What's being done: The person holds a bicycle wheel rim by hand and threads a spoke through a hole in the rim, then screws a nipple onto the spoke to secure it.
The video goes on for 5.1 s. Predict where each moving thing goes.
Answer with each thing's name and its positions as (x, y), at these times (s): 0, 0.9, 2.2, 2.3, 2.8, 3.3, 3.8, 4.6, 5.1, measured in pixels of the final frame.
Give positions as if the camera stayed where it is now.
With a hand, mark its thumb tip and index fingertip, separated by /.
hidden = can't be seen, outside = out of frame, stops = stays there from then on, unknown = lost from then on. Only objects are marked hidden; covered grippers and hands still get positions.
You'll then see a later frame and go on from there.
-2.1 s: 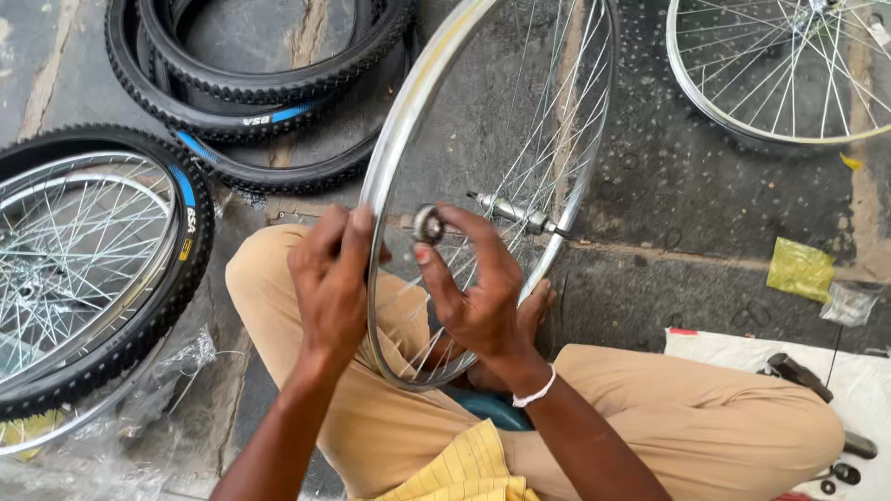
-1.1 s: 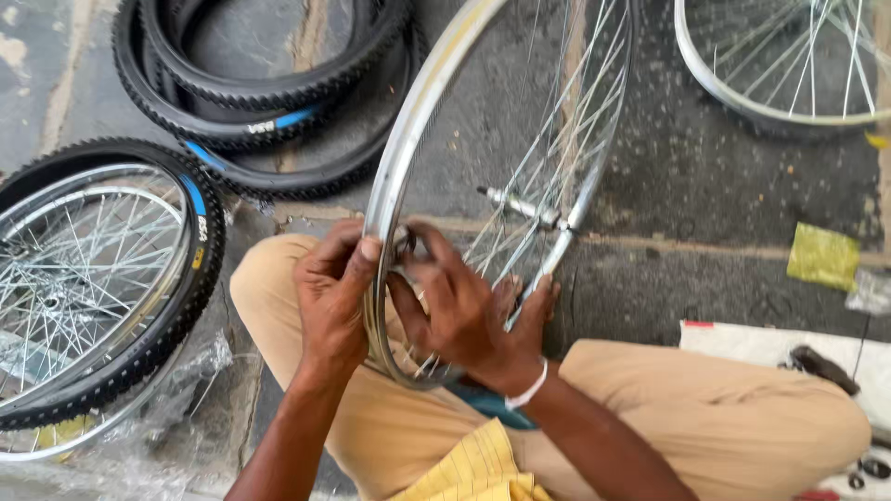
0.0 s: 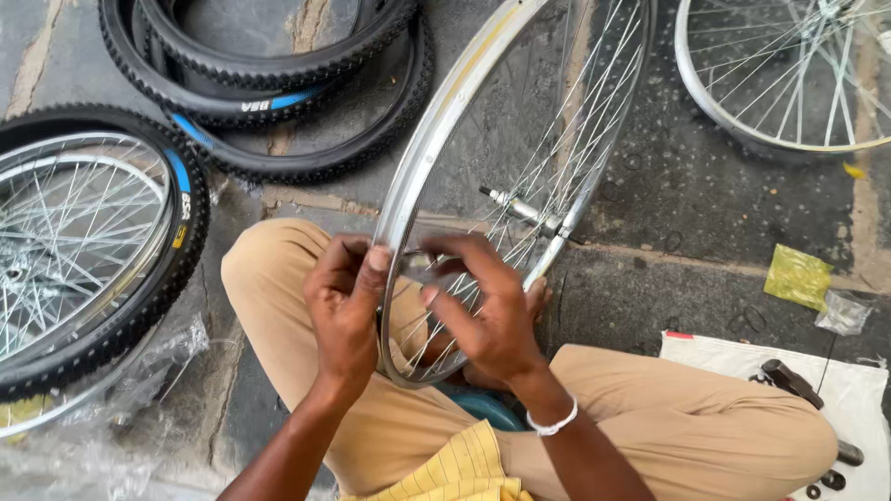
round metal spoke wrench: (416, 262) (409, 257) (406, 246) (404, 249) (415, 246) (401, 266) (411, 264) (434, 235) (406, 259)
left hand: (379, 250)/(389, 264) (376, 244)/(384, 245) (372, 243)/(384, 256) (370, 246)/(383, 256) (359, 219)/(370, 250) (366, 265)/(369, 264) (382, 258)/(397, 254) (375, 206)/(389, 246) (373, 255)/(385, 265)
right hand: (424, 291)/(425, 249) (421, 276)/(395, 243) (395, 275)/(399, 221) (396, 277)/(395, 228) (410, 278)/(425, 252) (406, 301)/(392, 239) (403, 268)/(427, 251) (431, 260)/(445, 237) (409, 290)/(409, 239)

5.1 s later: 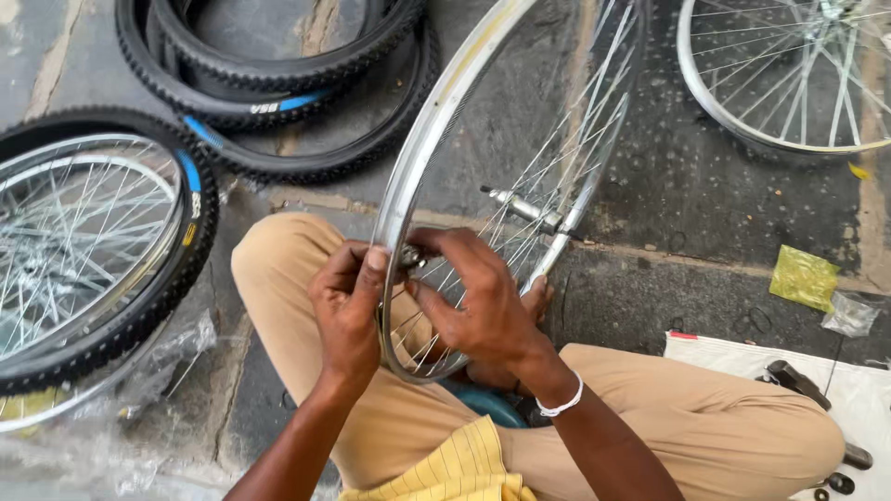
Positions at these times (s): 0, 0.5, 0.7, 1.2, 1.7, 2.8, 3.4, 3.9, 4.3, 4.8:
round metal spoke wrench: (409, 257) (414, 252) (410, 252) (412, 262) (438, 212) (413, 244) (416, 231) (422, 237) (423, 234) (417, 247)
left hand: (377, 254)/(389, 264) (384, 254)/(398, 270) (376, 248)/(391, 261) (383, 252)/(399, 266) (378, 227)/(381, 265) (382, 247)/(395, 239) (388, 233)/(399, 237) (385, 193)/(395, 223) (382, 230)/(392, 244) (386, 247)/(396, 248)
right hand: (413, 288)/(413, 238) (426, 286)/(442, 241) (415, 263)/(426, 254) (408, 283)/(427, 260) (433, 230)/(440, 197) (399, 263)/(421, 247) (401, 268)/(417, 242) (422, 241)/(425, 223) (431, 276)/(435, 220) (412, 242)/(424, 238)

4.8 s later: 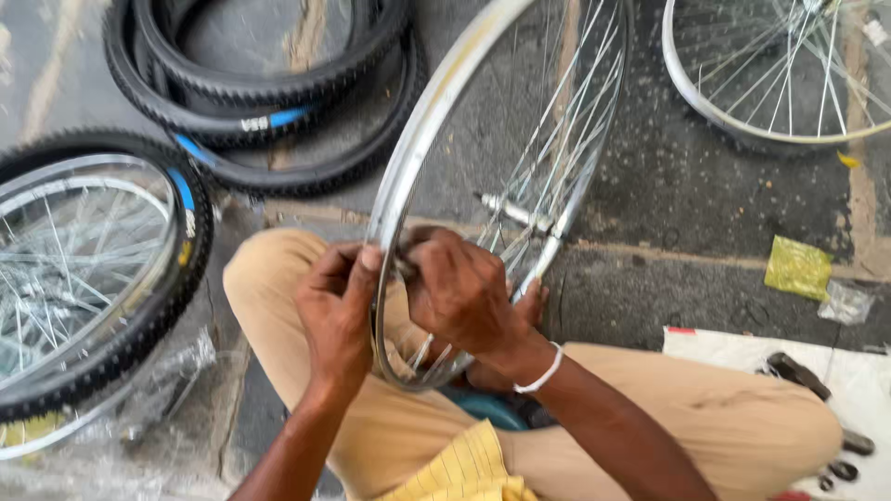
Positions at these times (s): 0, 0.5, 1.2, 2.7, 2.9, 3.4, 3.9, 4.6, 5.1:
round metal spoke wrench: (404, 259) (407, 253) (415, 257) (411, 271) (450, 257) (419, 273) (408, 269) (405, 249) (435, 242)
left hand: (374, 260)/(385, 261) (378, 255)/(395, 255) (372, 252)/(379, 277) (377, 236)/(387, 241) (384, 199)/(391, 246) (389, 266)/(398, 275) (384, 263)/(396, 265) (373, 249)/(386, 265) (354, 201)/(381, 231)
right hand: (399, 255)/(410, 250) (405, 278)/(420, 262) (411, 278)/(414, 238) (417, 286)/(429, 269) (460, 261)/(468, 238) (422, 312)/(404, 258) (414, 295)/(427, 273) (401, 285)/(402, 244) (428, 261)/(441, 240)

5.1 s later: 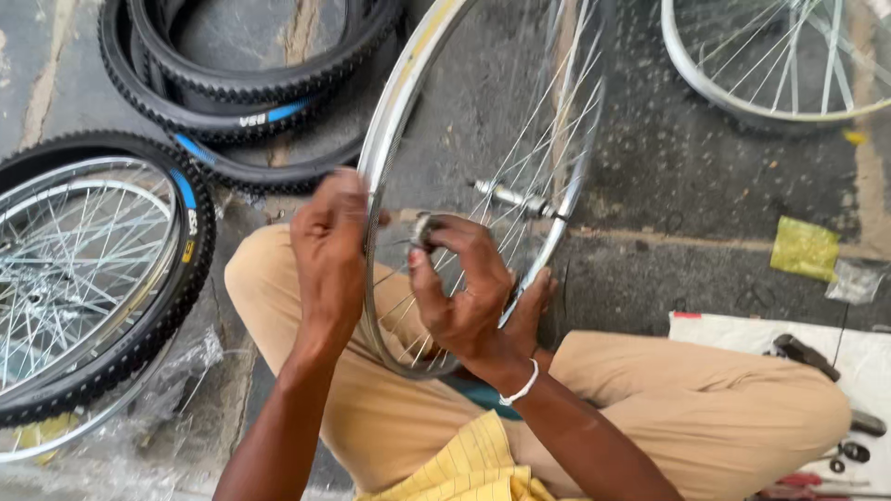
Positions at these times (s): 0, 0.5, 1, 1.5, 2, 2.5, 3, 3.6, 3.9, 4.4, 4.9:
silver spoked bicycle wheel: (496, 175) (501, 182) (506, 174) (503, 192) (497, 167) (503, 178) (497, 169) (490, 178) (504, 173) (502, 178) (506, 169)
round metal spoke wrench: (425, 232) (405, 244) (404, 242) (417, 239) (405, 238) (408, 241) (404, 236) (402, 243) (436, 242) (402, 261) (411, 260)
left hand: (341, 193)/(371, 223) (366, 236)/(374, 237) (375, 233)/(386, 240) (368, 214)/(385, 237) (370, 237)/(381, 248) (375, 243)/(391, 254) (370, 235)/(393, 238) (358, 209)/(381, 226) (378, 246)/(376, 287) (370, 273)/(374, 278) (383, 262)/(394, 256)
right hand: (419, 251)/(431, 230) (391, 257)/(395, 222) (403, 259)/(422, 248) (404, 260)/(415, 243) (405, 278)/(399, 212) (396, 276)/(392, 234) (402, 256)/(415, 239) (403, 266)/(413, 241) (428, 264)/(449, 231) (406, 301)/(406, 249) (402, 292)/(415, 283)

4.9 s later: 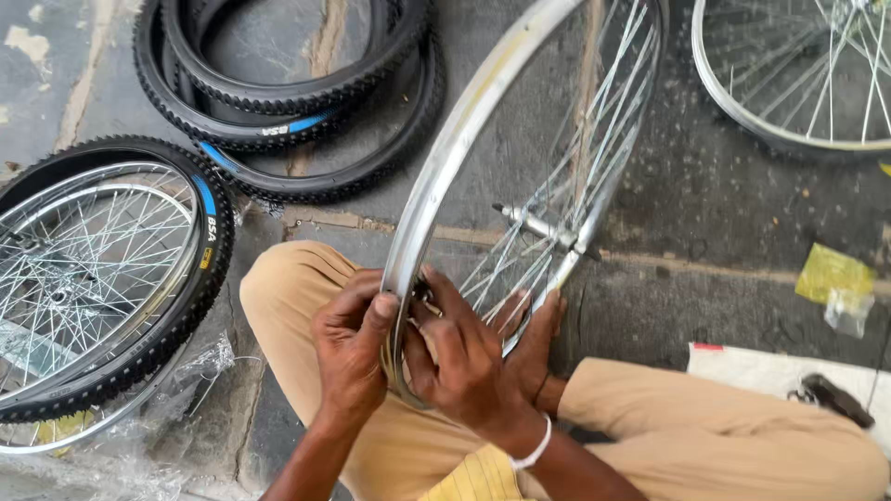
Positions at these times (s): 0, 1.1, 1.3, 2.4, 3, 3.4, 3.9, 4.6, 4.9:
silver spoked bicycle wheel: (523, 200) (514, 208) (514, 207) (515, 196) (516, 200) (522, 194) (521, 195) (519, 201) (499, 201)
round metal spoke wrench: (422, 292) (428, 267) (487, 269) (429, 266) (419, 257) (423, 255) (425, 257) (433, 259) (471, 229)
left hand: (393, 293)/(404, 284) (379, 241)/(393, 264) (405, 239)/(398, 281) (386, 256)/(410, 279) (386, 257)/(396, 260) (392, 257)/(404, 246) (398, 253)/(408, 250) (403, 250)/(413, 248) (394, 180)/(403, 230)
right hand: (412, 324)/(426, 317) (437, 288)/(438, 268) (477, 281)/(498, 254) (421, 298)/(437, 275) (420, 298)/(405, 247) (418, 261)/(436, 236) (416, 289)/(430, 271) (423, 268)/(441, 247) (464, 249)/(489, 221)

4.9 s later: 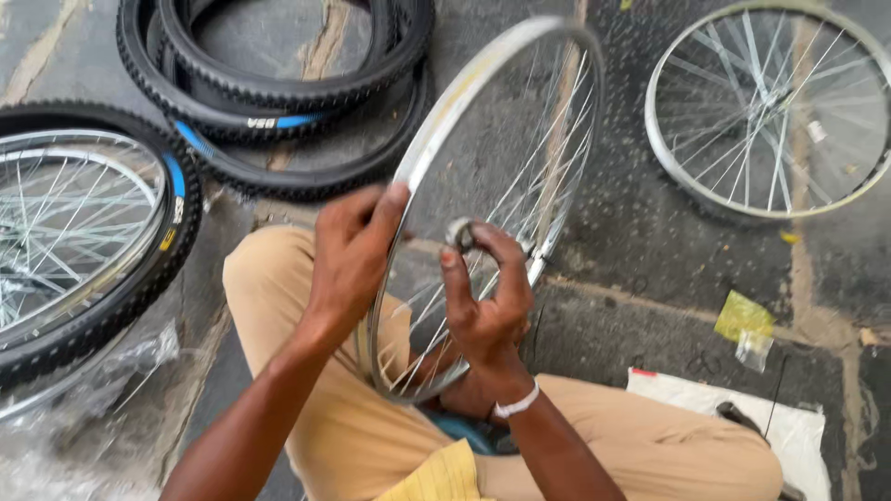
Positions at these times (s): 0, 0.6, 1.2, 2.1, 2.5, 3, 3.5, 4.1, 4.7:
silver spoked bicycle wheel: (487, 214) (508, 213) (506, 211) (513, 208) (510, 207) (511, 224) (514, 213) (509, 220) (508, 218)
round metal spoke wrench: (461, 235) (431, 257) (422, 252) (426, 259) (425, 257) (431, 265) (430, 262) (432, 257) (411, 271)
left hand: (399, 181)/(396, 230) (399, 250)/(399, 272) (396, 247)/(410, 249) (405, 241)/(414, 243) (404, 245)/(413, 243) (407, 245)/(417, 252) (411, 244)/(420, 254) (393, 224)/(405, 243) (385, 262)/(390, 267)
right hand: (452, 252)/(477, 231) (439, 264)/(431, 244) (405, 289)/(427, 272) (418, 260)/(438, 248) (413, 274)/(436, 251) (411, 282)/(443, 262) (422, 264)/(444, 256) (424, 282)/(440, 261) (409, 301)/(399, 251)

